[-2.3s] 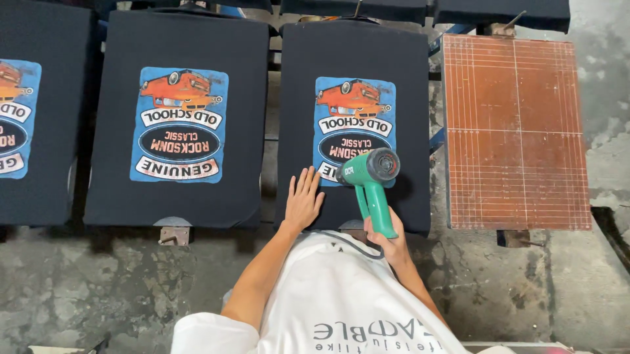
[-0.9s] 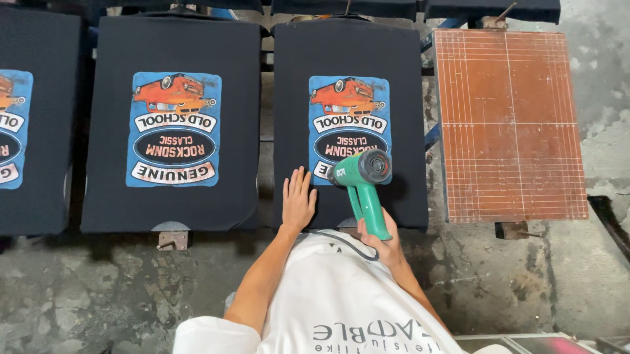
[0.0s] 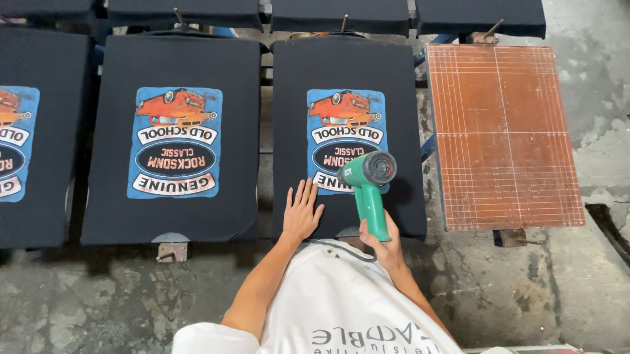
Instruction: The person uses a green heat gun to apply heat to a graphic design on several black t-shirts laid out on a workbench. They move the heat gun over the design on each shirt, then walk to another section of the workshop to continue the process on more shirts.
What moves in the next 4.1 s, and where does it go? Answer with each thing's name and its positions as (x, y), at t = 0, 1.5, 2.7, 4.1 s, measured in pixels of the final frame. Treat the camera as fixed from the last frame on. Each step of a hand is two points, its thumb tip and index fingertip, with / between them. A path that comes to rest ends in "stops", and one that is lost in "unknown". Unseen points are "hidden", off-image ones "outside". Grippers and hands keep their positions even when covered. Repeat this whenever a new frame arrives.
green heat gun: (366, 181) (383, 185) (396, 190) (352, 180)
left hand: (324, 206)/(317, 184) (338, 210)/(331, 185) (338, 210)/(331, 186) (324, 207)/(311, 185)
right hand: (361, 234)/(365, 220) (378, 236)/(382, 222) (390, 238)/(394, 229) (354, 233)/(354, 212)

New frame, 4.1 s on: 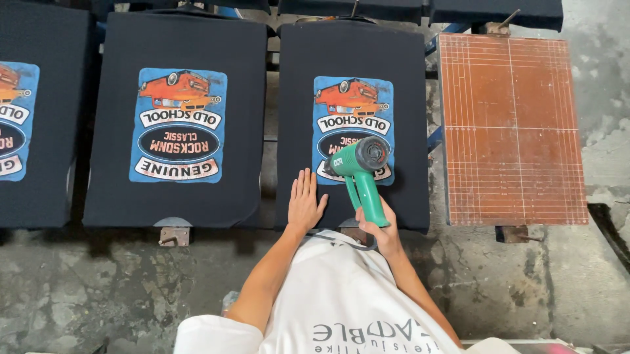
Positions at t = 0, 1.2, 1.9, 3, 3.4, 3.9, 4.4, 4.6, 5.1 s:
green heat gun: (358, 169) (387, 170) (412, 171) (410, 178) (408, 171) (418, 169) (426, 168) (429, 171) (420, 178)
left hand: (327, 196)/(314, 174) (344, 195)/(338, 171) (344, 197)/(342, 173) stops
right hand: (357, 223)/(358, 201) (382, 222)/(385, 206) (400, 220)/(405, 215) (403, 228)/(409, 224) (400, 221)/(406, 215) (407, 215)/(413, 211) (412, 214)/(419, 211) (414, 217)/(420, 215) (409, 227)/(415, 224)

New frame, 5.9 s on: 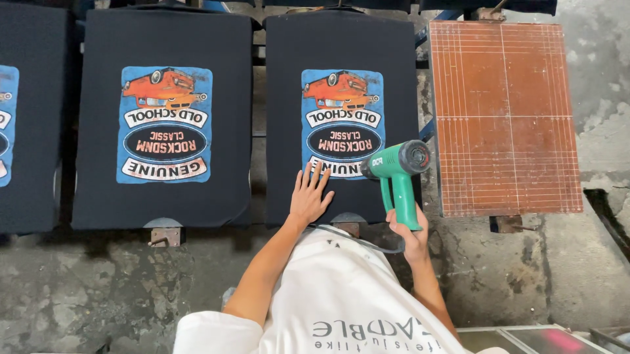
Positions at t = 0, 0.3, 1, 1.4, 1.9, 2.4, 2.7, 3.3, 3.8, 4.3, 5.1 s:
green heat gun: (397, 170) (410, 165) (412, 162) (404, 170) (393, 172) (398, 171) (379, 173) (353, 169) (345, 165) (342, 155) (350, 137)
left hand: (334, 193)/(330, 169) (334, 193)/(330, 169) (334, 193)/(330, 169) (334, 193)/(330, 169) (333, 193)/(329, 169) (333, 193)/(329, 169) (333, 192)/(323, 168) (323, 189)/(311, 166) (322, 189)/(309, 166) (311, 186)/(310, 183) (332, 195)/(329, 171)
right hand: (391, 223)/(396, 217) (397, 215)/(402, 211) (397, 211)/(403, 208) (395, 220)/(400, 216) (389, 224)/(395, 218) (390, 223)/(395, 217) (376, 227)/(380, 215) (358, 224)/(358, 203) (350, 221)/(348, 193) (345, 210)/(345, 186) (350, 189)/(355, 180)

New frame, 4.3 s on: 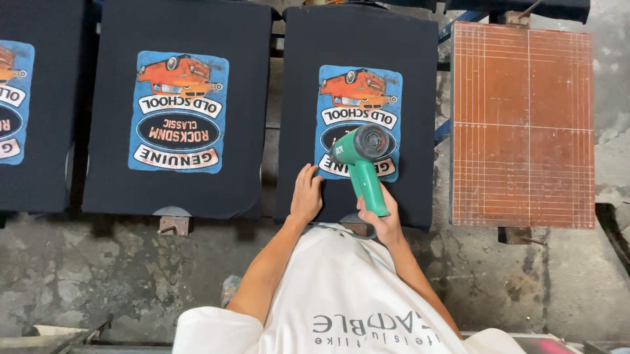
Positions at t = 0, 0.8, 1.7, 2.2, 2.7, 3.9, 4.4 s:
green heat gun: (359, 156) (368, 138) (367, 130) (370, 136) (380, 145) (394, 139) (392, 146)
left hand: (323, 183)/(321, 180) (343, 194)/(342, 170) (342, 193)/(341, 169) (342, 192)/(341, 169) (342, 190)/(338, 166) (345, 170)/(338, 143) (345, 170)/(332, 145)
right hand: (358, 212)/(360, 187) (365, 191)/(370, 182) (362, 185)/(367, 174) (365, 190)/(370, 175) (373, 198)/(378, 187) (385, 193)/(389, 175) (384, 202)/(388, 188)

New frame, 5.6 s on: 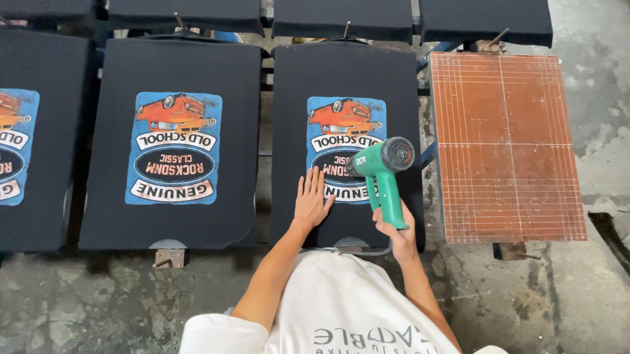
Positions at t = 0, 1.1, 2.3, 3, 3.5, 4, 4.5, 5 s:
green heat gun: (381, 168) (389, 165) (392, 170) (398, 165) (401, 168) (405, 169) (407, 163) (409, 166)
left hand: (336, 197)/(322, 172) (342, 195)/(336, 171) unknown
right hand: (378, 222)/(381, 204) (383, 216)/(386, 202) (384, 220)/(388, 209) (390, 217)/(395, 208) (397, 219)/(400, 209) (401, 221)/(405, 212) (403, 214)/(407, 206) (402, 216)/(407, 208)

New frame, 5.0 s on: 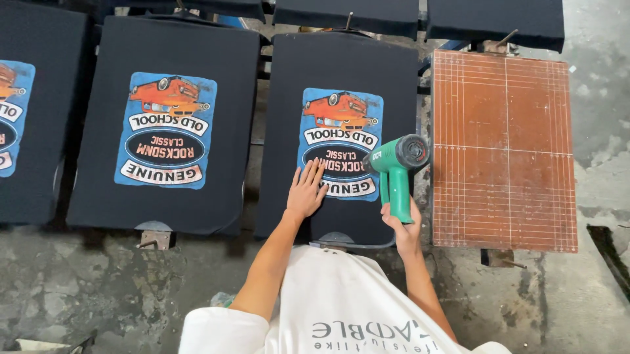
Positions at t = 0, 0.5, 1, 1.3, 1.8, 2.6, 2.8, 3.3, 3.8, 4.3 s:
green heat gun: (396, 165) (391, 171) (384, 168) (396, 165) (381, 171) (352, 166) (347, 164) (348, 160) (368, 168) (363, 169)
left hand: (328, 187)/(324, 165) (327, 187)/(324, 165) (327, 188)/(324, 166) (327, 187)/(324, 165) (327, 188)/(323, 165) (315, 186)/(304, 165) (295, 174)/(294, 161) (282, 172)/(288, 165) (295, 169)/(297, 178) (323, 186)/(317, 165)
right hand: (384, 215)/(390, 208) (378, 221)/(384, 214) (376, 220)/(381, 212) (382, 214)/(388, 208) (373, 223)/(377, 210) (349, 220)/(353, 208) (345, 217)/(350, 208) (346, 213)/(349, 194) (365, 220)/(368, 204) (359, 222)/(362, 203)

